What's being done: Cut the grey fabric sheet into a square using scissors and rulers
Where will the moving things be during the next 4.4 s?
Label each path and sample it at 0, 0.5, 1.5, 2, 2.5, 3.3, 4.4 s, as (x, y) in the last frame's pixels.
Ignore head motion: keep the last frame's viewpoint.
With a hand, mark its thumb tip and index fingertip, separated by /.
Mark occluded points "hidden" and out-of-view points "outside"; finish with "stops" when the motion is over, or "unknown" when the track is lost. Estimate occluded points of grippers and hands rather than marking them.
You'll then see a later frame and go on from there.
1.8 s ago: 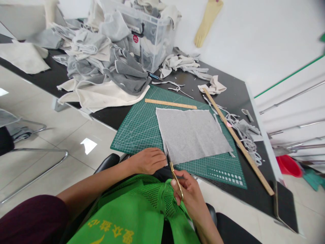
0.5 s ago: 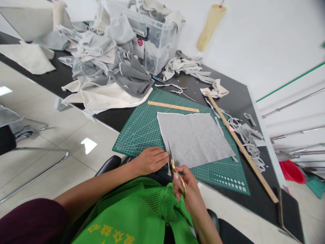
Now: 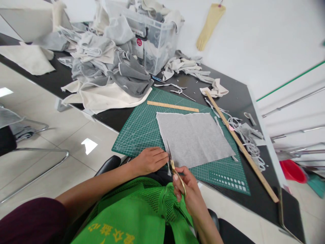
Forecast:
gold-handled scissors: (173, 166) (173, 167) (191, 186) (217, 158) (193, 188) (172, 165) (173, 166)
grey fabric sheet: (194, 139) (194, 139) (194, 139) (196, 143) (201, 150) stops
narrow grey fabric strip: (169, 169) (169, 169) (167, 162) (167, 164) (162, 164) stops
left hand: (165, 162)/(168, 160) (165, 162)/(168, 161) (165, 153)/(169, 146) (164, 154)/(171, 153) (164, 159)/(170, 160) (163, 161)/(170, 160) (164, 162)/(170, 161)
right hand: (174, 174)/(174, 173) (174, 177)/(173, 175) (205, 193)/(194, 187) (229, 160)/(221, 165) (206, 204)/(195, 193) (176, 174)/(174, 175) (177, 176)/(175, 177)

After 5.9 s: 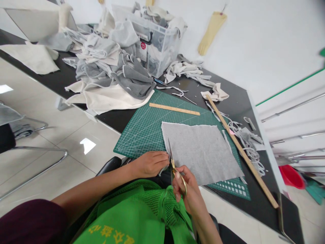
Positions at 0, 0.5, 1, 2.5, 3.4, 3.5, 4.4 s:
gold-handled scissors: (173, 165) (173, 164) (173, 166) (172, 160) (172, 160) (172, 160) (172, 157)
narrow grey fabric strip: (164, 169) (163, 169) (163, 170) (168, 163) stops
left hand: (166, 165)/(171, 165) (166, 165)/(171, 165) (166, 166)/(170, 167) (161, 158)/(170, 158) stops
right hand: (176, 172)/(175, 175) (176, 171)/(176, 174) (175, 174)/(174, 175) (174, 166)/(174, 169) (173, 167)/(173, 168) (174, 166)/(174, 168) (172, 162)/(174, 165)

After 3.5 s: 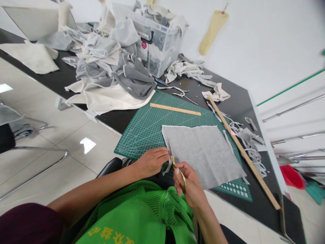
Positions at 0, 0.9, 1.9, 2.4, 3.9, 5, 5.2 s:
gold-handled scissors: (173, 161) (174, 159) (174, 160) (174, 160) (170, 162) (168, 157) (167, 157)
narrow grey fabric strip: (169, 163) (169, 163) (169, 160) (167, 161) (163, 158) stops
left hand: (162, 159)/(171, 160) (164, 161)/(171, 161) (166, 152)/(170, 145) (168, 151)/(169, 147) (159, 149)/(164, 149) stops
right hand: (176, 168)/(175, 170) (174, 164)/(176, 167) (174, 167)/(175, 168) (175, 170)/(176, 169) (175, 167)/(173, 170) (170, 162)/(170, 166) (169, 164)/(169, 166)

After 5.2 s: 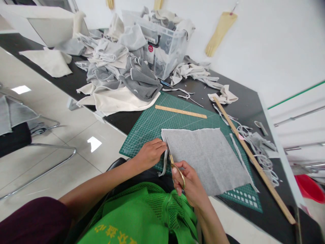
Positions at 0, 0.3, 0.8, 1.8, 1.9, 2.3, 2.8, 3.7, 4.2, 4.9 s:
gold-handled scissors: (172, 160) (171, 160) (171, 157) (169, 153) (170, 153) (170, 151) (170, 148) (170, 148) (169, 147) (168, 140)
narrow grey fabric strip: (166, 159) (165, 158) (165, 157) (165, 157) (165, 157) (164, 158) (165, 157) (165, 153) (164, 154) (162, 152)
left hand: (161, 150)/(168, 151) (161, 150)/(169, 150) (161, 150)/(169, 150) (162, 151)/(168, 150) (162, 151)/(168, 150) (162, 151)/(168, 150) (162, 151)/(169, 148) (161, 146)/(166, 133) (162, 146)/(167, 140) (159, 146)/(166, 142)
right hand: (173, 167)/(173, 169) (173, 168)/(173, 169) (172, 164)/(173, 166) (170, 158)/(172, 162) (170, 159)/(171, 162) (171, 155)/(172, 160) (172, 149)/(173, 156) (170, 151)/(172, 155) (168, 150)/(171, 154) (168, 143)/(171, 149)

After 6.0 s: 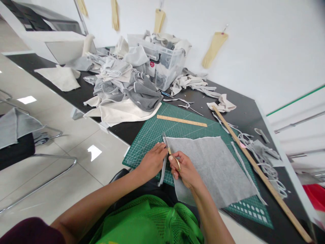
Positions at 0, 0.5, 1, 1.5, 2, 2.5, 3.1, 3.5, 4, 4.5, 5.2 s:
gold-handled scissors: (170, 151) (172, 152) (173, 152) (176, 153) (200, 148) (208, 147) (201, 148) (205, 146) (200, 144) (211, 144) (219, 143)
grey fabric sheet: (209, 169) (210, 170) (213, 170) (214, 171) (216, 171) (212, 167) (208, 162) (214, 162) (222, 164) (218, 164) (217, 167)
narrow grey fabric strip: (164, 163) (164, 163) (164, 164) (165, 163) (169, 134) (166, 122) (163, 110) (178, 114) (191, 117) (192, 125) (190, 126)
left hand: (162, 156)/(169, 151) (162, 155)/(170, 151) (163, 156)/(169, 153) (162, 153)/(169, 151) (174, 125)/(174, 125) unknown
right hand: (170, 155)/(172, 160) (172, 155)/(174, 159) (174, 154)/(175, 159) (175, 156)/(175, 158) (206, 150)/(196, 154) (208, 150)/(205, 153) (198, 151)/(200, 153) (203, 149)/(198, 149) (206, 149)/(193, 150) (215, 151)/(204, 149) (226, 151)/(211, 148)

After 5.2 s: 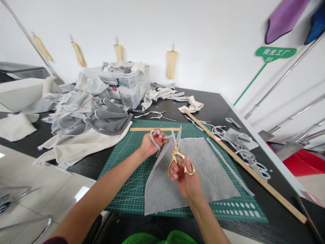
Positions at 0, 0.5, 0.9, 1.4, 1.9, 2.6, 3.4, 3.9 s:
gold-handled scissors: (176, 149) (174, 150) (185, 155) (193, 154) (190, 154) (190, 154) (201, 156) (226, 160)
grey fabric sheet: (189, 173) (189, 173) (184, 175) (184, 175) (184, 175) (183, 174) (182, 166) (181, 166)
narrow grey fabric strip: (154, 138) (156, 139) (149, 135) (172, 150) (178, 157) hidden hidden hidden
left hand: (159, 130)/(157, 134) (162, 131)/(159, 137) (153, 125)/(151, 128) (178, 146)/(176, 151) (180, 156)/(176, 161) (171, 155)/(165, 151) (160, 134)/(157, 128) (158, 140)/(153, 141)
right hand: (186, 154)/(174, 155) (179, 157)/(171, 154) (181, 160)/(186, 157) (195, 165)/(194, 163) (177, 160)/(178, 155) (213, 153)/(217, 150) (204, 157)/(205, 164) (231, 160)/(232, 168)

